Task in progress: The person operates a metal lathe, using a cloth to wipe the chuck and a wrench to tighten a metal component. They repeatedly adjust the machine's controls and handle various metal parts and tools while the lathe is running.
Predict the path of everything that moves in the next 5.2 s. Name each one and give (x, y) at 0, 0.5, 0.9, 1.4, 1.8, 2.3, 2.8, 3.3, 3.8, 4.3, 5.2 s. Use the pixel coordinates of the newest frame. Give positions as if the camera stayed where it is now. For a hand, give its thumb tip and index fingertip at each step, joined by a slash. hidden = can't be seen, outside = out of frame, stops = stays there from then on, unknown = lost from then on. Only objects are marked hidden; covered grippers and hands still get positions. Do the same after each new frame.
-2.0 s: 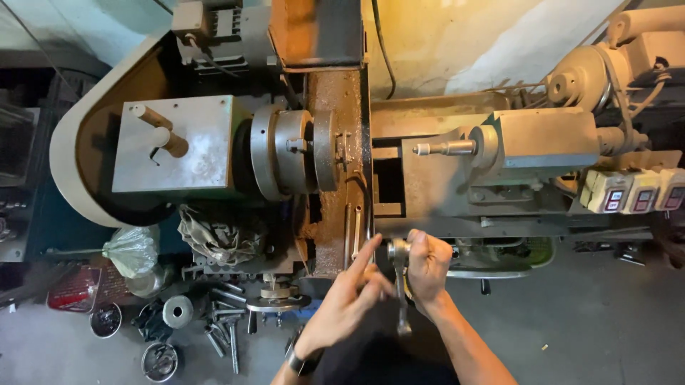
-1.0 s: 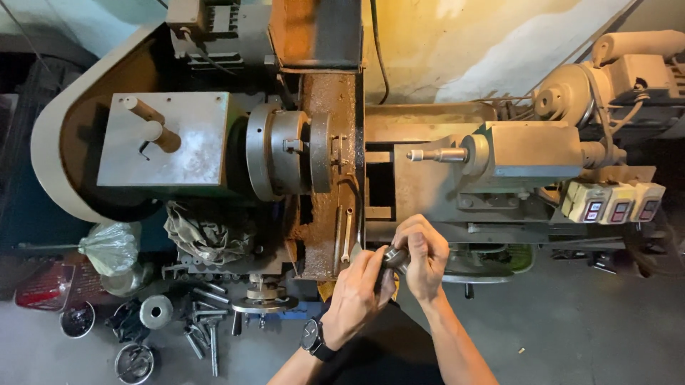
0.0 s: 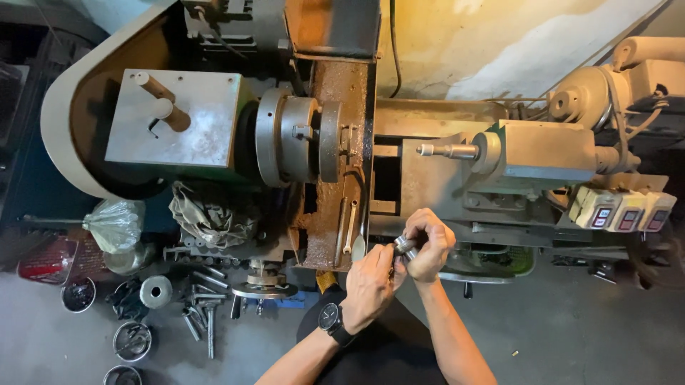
steel connecting rod: (397, 255) (377, 252) (294, 266) (296, 278) (328, 246) (380, 236) (383, 229) (380, 230) (380, 235) (382, 230) (384, 238)
steel pin with roller bearing: (408, 248) (387, 247) (285, 265) (289, 281) (313, 251) (371, 251) (368, 247) (365, 246) (365, 253) (369, 250) (371, 254)
thin flat file: (340, 230) (340, 230) (340, 230) (351, 215) (402, 230) (384, 238) (378, 246) (368, 243) (361, 234) (353, 229) (353, 232)
left hand: (404, 263)/(396, 249) (376, 262)/(375, 237) (302, 269)/(294, 251) (302, 280)/(294, 264) (309, 252)/(315, 247) (364, 255)/(375, 242) (373, 257)/(374, 246) stops
right hand: (438, 226)/(414, 239) (415, 243)/(402, 239) (373, 250)/(372, 250) (349, 234)/(356, 242) (406, 255)/(407, 249) (405, 265)/(405, 247) (399, 263)/(394, 246) (397, 267)/(390, 248) (391, 265)/(383, 243) (394, 269)/(388, 255) (386, 265)/(382, 247)

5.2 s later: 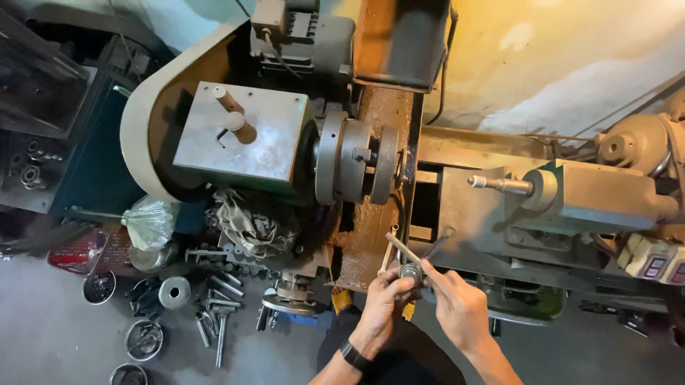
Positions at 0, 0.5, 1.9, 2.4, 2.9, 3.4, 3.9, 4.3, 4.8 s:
steel connecting rod: (424, 259) (422, 254) (421, 262) (420, 256) (422, 256) (421, 259) (414, 249) (408, 244) (406, 246)
steel pin with roller bearing: (410, 274) (406, 270) (408, 277) (410, 274) (404, 273) (401, 270) (401, 266) (397, 266) (395, 269)
thin flat file: (406, 250) (423, 277) (414, 252) (421, 273) (406, 262) (400, 250) (396, 244) (398, 245) (391, 246)
right hand: (433, 287)/(432, 268) (437, 287)/(433, 269) (435, 290)/(432, 270) (439, 294)/(437, 274) (430, 285)/(428, 268) (424, 281)/(419, 261) (420, 275)/(415, 254) (421, 275)/(418, 256) (413, 277)/(410, 258)

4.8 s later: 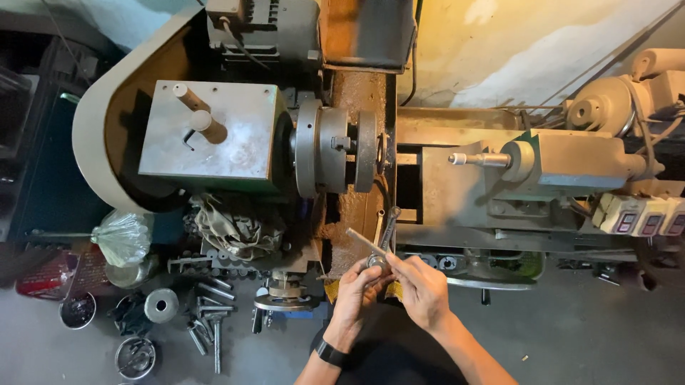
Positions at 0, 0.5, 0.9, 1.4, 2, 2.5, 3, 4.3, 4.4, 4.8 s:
steel connecting rod: (385, 240) (384, 240) (386, 240) (338, 257) (390, 256) (392, 254) (381, 247) (398, 252) (397, 254) (397, 259)
steel pin with roller bearing: (377, 263) (377, 261) (376, 261) (335, 274) (404, 254) (424, 252) (418, 246) (413, 254) stops
thin flat file: (368, 243) (369, 238) (374, 237) (382, 230) (393, 228) stops
left hand: (376, 269)/(381, 260) (376, 268)/(380, 259) (375, 267)/(380, 260) (340, 278)/(340, 267) (401, 260)/(390, 234) (407, 254)/(411, 243) (385, 242)/(397, 231) (396, 256)/(397, 231) (396, 256)/(398, 235) (402, 269)/(403, 241)
right hand: (394, 270)/(389, 252) (393, 266)/(388, 248) (393, 262)/(387, 244) (385, 254)/(381, 226) (397, 265)/(397, 245) (421, 266)/(422, 238) (424, 257)/(417, 240) (411, 265)/(417, 244) (411, 266)/(416, 246) (410, 269)/(411, 252)

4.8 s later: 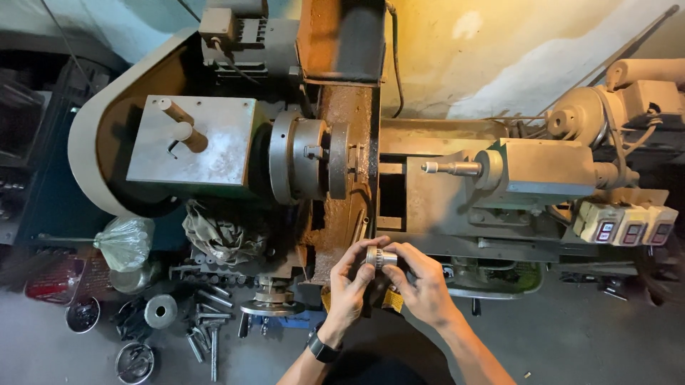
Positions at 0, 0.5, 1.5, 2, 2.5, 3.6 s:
steel connecting rod: (370, 258) (378, 253) (363, 251) (378, 258) (372, 253) (247, 292)
steel pin with roller bearing: (385, 258) (394, 251) (403, 257) (395, 261) (386, 253) (268, 254)
left hand: (373, 267)/(379, 241) (381, 255)/(385, 234) (362, 259)/(359, 228) (371, 262)/(377, 233) (369, 259)/(368, 231) (247, 278)/(257, 302)
right hand: (385, 268)/(386, 252) (391, 262)/(389, 241) (403, 271)/(405, 244) (392, 271)/(398, 247) (384, 264)/(387, 245) (268, 264)/(262, 248)

